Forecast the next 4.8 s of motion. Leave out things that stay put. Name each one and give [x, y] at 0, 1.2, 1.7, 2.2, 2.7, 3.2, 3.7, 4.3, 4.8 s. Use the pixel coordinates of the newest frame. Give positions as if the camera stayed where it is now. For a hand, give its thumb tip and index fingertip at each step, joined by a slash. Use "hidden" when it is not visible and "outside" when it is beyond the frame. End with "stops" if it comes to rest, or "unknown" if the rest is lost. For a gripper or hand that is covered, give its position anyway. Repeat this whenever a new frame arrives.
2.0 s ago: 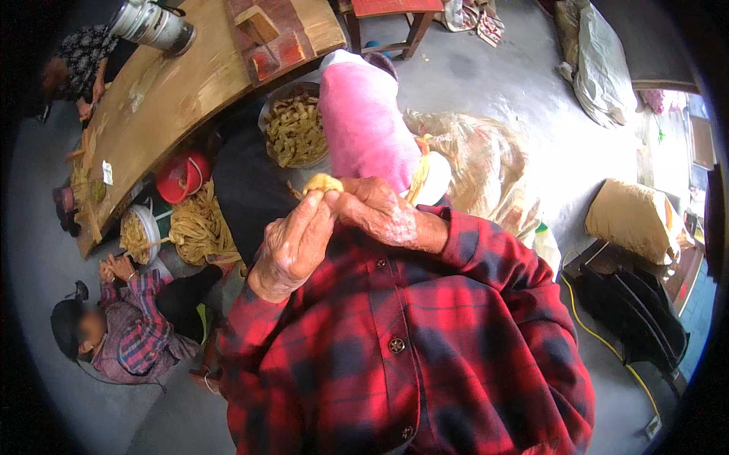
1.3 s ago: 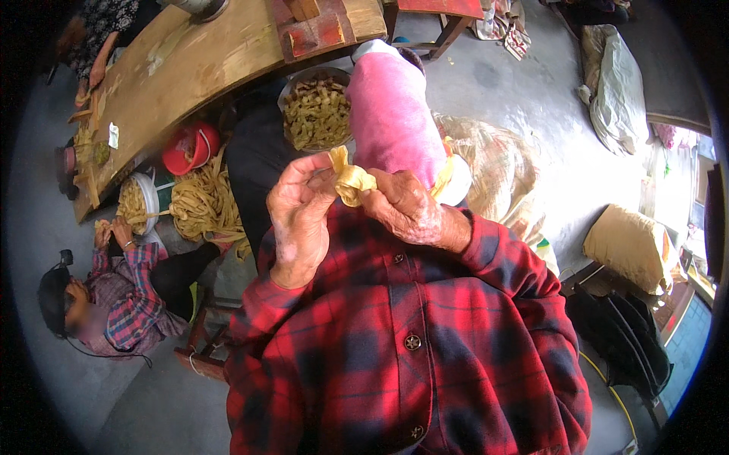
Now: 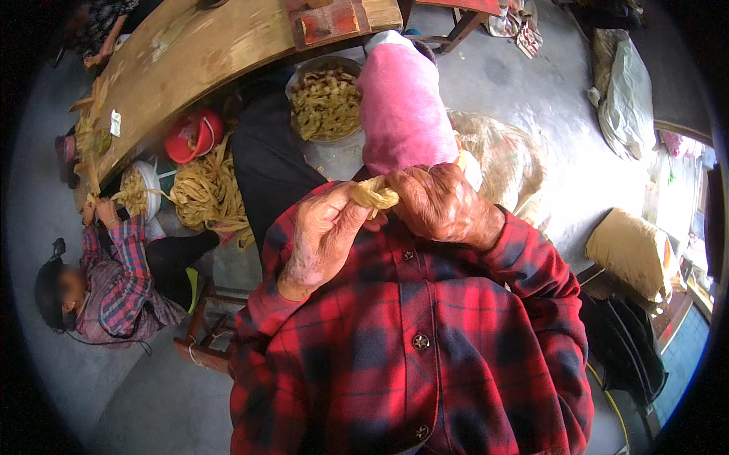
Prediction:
long yellow tofu skin strip: [375, 195] [396, 198] [319, 97] [323, 8] [368, 30] [382, 177] [320, 215] [328, 242] [295, 165]
left hand: [370, 200]/[379, 193] [386, 208]/[386, 195] [289, 107]/[294, 107] [299, 15]/[301, 26] [297, 58]/[294, 59] [346, 181]/[343, 147] [278, 223]/[279, 213] [310, 254]/[302, 253] [313, 190]/[318, 152]
right hand: [397, 203]/[399, 186] [429, 202]/[432, 195] [375, 103]/[359, 94] [351, 3]/[359, 13] [380, 33]/[388, 38] [414, 185]/[413, 182] [380, 230]/[382, 220] [364, 252]/[375, 240] [340, 198]/[356, 190]

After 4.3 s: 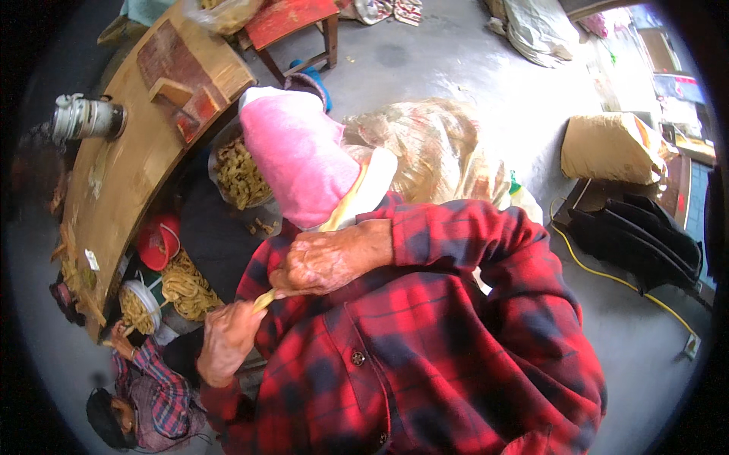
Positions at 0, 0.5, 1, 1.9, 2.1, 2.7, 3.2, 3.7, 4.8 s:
long yellow tofu skin strip: [265, 299] [198, 259] [256, 222] [266, 238] [269, 238] [265, 284] [274, 240] [284, 255] [300, 250]
left hand: [261, 314]/[253, 315] [215, 272]/[210, 240] [266, 243]/[265, 231] [253, 244]/[256, 231] [266, 248]/[267, 229] [257, 304]/[268, 303] [271, 244]/[269, 234] [275, 268]/[283, 276] [293, 264]/[287, 257]
right hand: [294, 297]/[300, 282] [245, 266]/[257, 252] [270, 242]/[265, 239] [281, 249]/[287, 243] [284, 246]/[288, 241] [285, 288]/[285, 278] [300, 234]/[292, 220] [313, 254]/[314, 229] [318, 244]/[326, 236]

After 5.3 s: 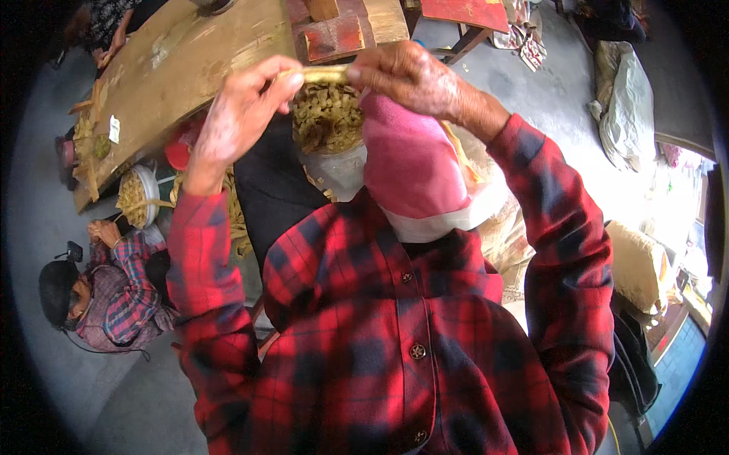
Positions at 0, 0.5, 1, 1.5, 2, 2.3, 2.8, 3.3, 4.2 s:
long yellow tofu skin strip: [325, 75] [313, 6] [364, 106] [559, 130] [659, 182] [381, 78] [385, 26] [383, 24] [422, 161]
left hand: [299, 75]/[301, 80] [271, 8]/[277, 5] [215, 89]/[222, 74] unknown
right hand: [353, 77]/[357, 78] [346, 4]/[350, 30] [464, 145]/[469, 160] unknown

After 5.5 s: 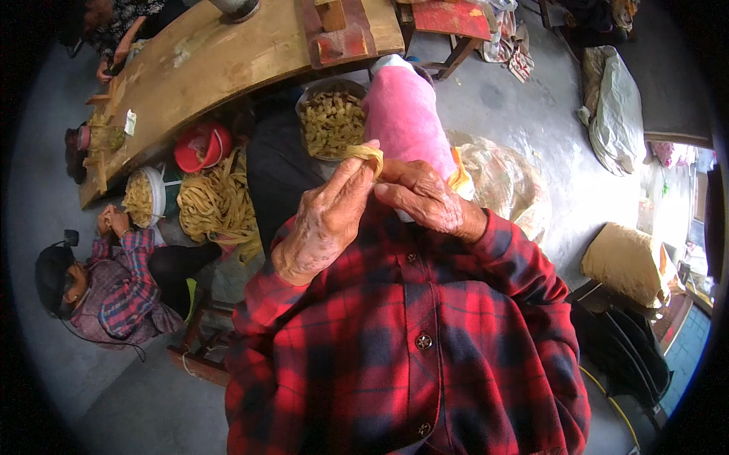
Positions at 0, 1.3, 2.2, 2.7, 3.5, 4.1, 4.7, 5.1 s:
long yellow tofu skin strip: [366, 156] [378, 176] [380, 196] [376, 191] [412, 206] [365, 175] [349, 34] [348, 27]
left hand: [363, 186]/[375, 160] [376, 189]/[376, 159] [377, 213]/[383, 191] [346, 202]/[346, 212] [388, 217]/[387, 212] [316, 182]/[318, 188] [316, 40]/[318, 48] [316, 31]/[318, 39]
right hand: [377, 188]/[367, 183] [386, 198]/[391, 205] [391, 205]/[397, 195] [414, 208]/[421, 192] [438, 206]/[441, 205] [421, 183]/[412, 172] [386, 32]/[398, 45] [381, 24]/[389, 38]

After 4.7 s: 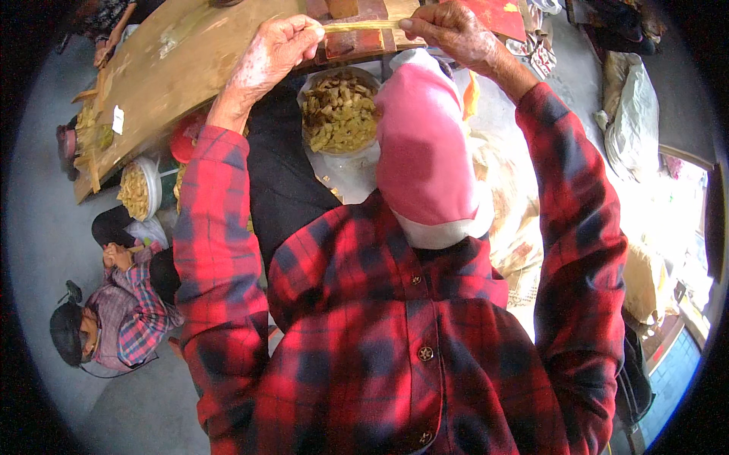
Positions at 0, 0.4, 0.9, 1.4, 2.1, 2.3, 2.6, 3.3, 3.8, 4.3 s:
long yellow tofu skin strip: [362, 25] [361, 14] [442, 81] [458, 152] [400, 131] [394, 84] [393, 28] [402, 8] [402, 14] [359, 87]
knotted yellow tofu skin piece: hidden hidden [311, 106] [340, 124] [395, 162] [384, 114] [369, 47] [374, 12] [377, 22] hidden
left hand: [321, 32]/[323, 40] [321, 18]/[323, 27] [292, 77]/[322, 99] [333, 135]/[343, 122] [401, 184]/[402, 158] [392, 133]/[391, 104] [336, 53]/[342, 46] [334, 16]/[334, 12] [339, 24]/[337, 24] outside
right hand: [410, 26]/[423, 42] [403, 14]/[411, 29] [464, 92]/[467, 107] [466, 176]/[469, 177] [408, 163]/[416, 173] [401, 114]/[410, 135] [384, 52]/[393, 69] [386, 17]/[385, 28] [390, 29]/[388, 34] [377, 106]/[381, 96]

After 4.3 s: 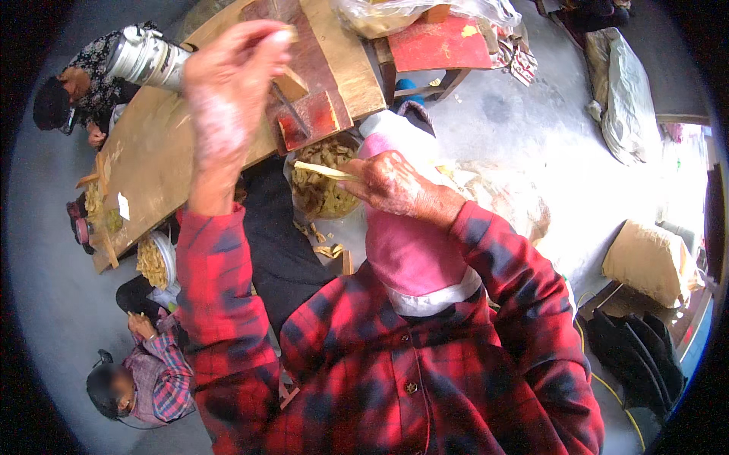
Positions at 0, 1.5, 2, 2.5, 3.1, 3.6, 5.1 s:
long yellow tofu skin strip: [326, 172] [403, 113] [403, 110] stops
left hand: [287, 34]/[284, 24] [350, 201]/[338, 174] [331, 172]/[330, 149] [367, 168]/[352, 146] [368, 173]/[360, 147] [319, 179]/[301, 167] [365, 187]/[362, 173]
right hand: [346, 188]/[350, 175] [395, 144]/[395, 138] [396, 140]/[395, 136] stops

